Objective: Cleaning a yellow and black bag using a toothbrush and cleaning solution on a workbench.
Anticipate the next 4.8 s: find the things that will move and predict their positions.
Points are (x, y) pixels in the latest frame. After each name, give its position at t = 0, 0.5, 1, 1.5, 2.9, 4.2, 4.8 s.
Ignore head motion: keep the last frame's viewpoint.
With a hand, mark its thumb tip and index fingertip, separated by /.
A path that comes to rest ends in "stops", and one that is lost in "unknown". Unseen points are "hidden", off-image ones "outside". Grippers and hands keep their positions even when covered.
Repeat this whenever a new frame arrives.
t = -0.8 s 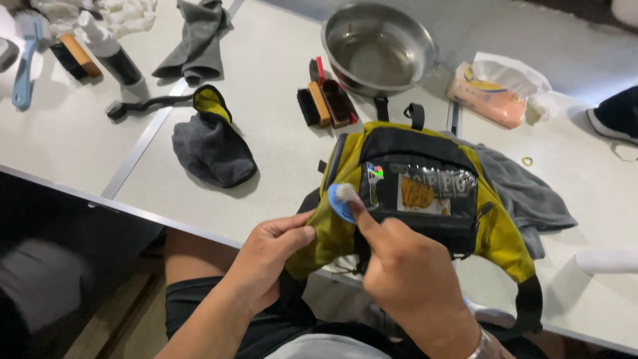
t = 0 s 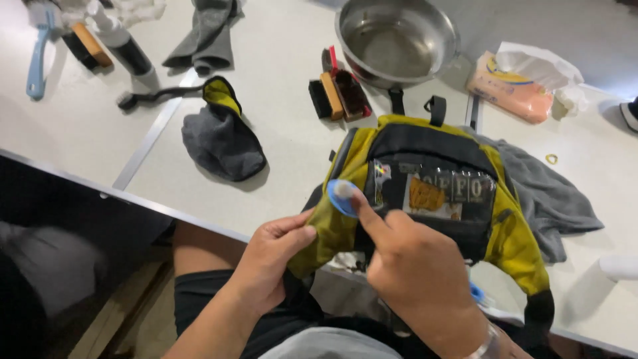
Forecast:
yellow and black waist bag: (431, 196) (419, 205) (419, 203) (412, 210) (435, 181) (422, 191) (429, 193)
blue long-handled scrub brush: (384, 234) (390, 288) (431, 258) (455, 173) (394, 182) (550, 222) (550, 222)
white foam pump bottle: (621, 267) (621, 267) (621, 267) (621, 267) (621, 267) (621, 267) (535, 303)
left hand: (313, 233)/(327, 217) (296, 237)/(308, 216) (306, 238)/(310, 215) (327, 222)/(326, 228) (333, 198)/(344, 200) (340, 246)/(320, 202) (349, 253)/(324, 205)
right hand: (388, 259)/(348, 204) (394, 297)/(359, 255) (411, 256)/(399, 217) (407, 182)/(403, 184) (364, 214)/(386, 223) outside (524, 317)/(592, 263)

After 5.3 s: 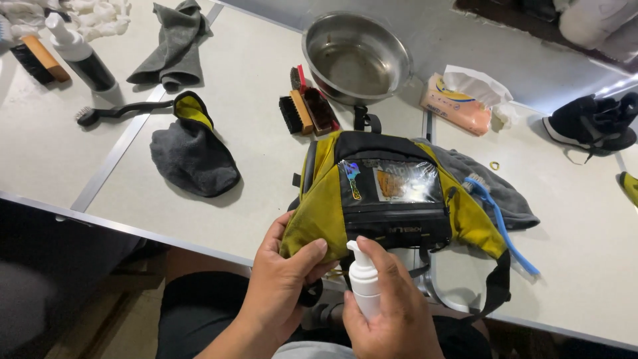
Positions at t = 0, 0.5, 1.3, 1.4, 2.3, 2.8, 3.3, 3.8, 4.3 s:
yellow and black waist bag: (389, 194) (384, 192) (378, 201) (376, 199) (390, 197) (397, 196) (393, 199) (384, 191) (381, 190)
blue long-handled scrub brush: (500, 225) (500, 225) (500, 225) (500, 225) (500, 225) (491, 207) (521, 220) (432, 225) (421, 223)
white foam pump bottle: (365, 281) (364, 280) (335, 251) (341, 252) (604, 260) (580, 259) stops
left hand: (322, 241)/(306, 216) (318, 244)/(302, 217) (292, 273)/(304, 226) (292, 274)/(303, 226) (296, 268)/(285, 231) (330, 251)/(323, 243) (323, 247)/(318, 234) (319, 248)/(321, 235) (317, 247)/(319, 235)
right hand: (351, 295)/(361, 242) (344, 297)/(360, 243) (350, 279)/(305, 227) (349, 279)/(309, 221) (579, 248)/(630, 250) (488, 215)/(495, 202) (513, 193)/(510, 195) (379, 246)/(395, 237) (374, 229)/(390, 242)

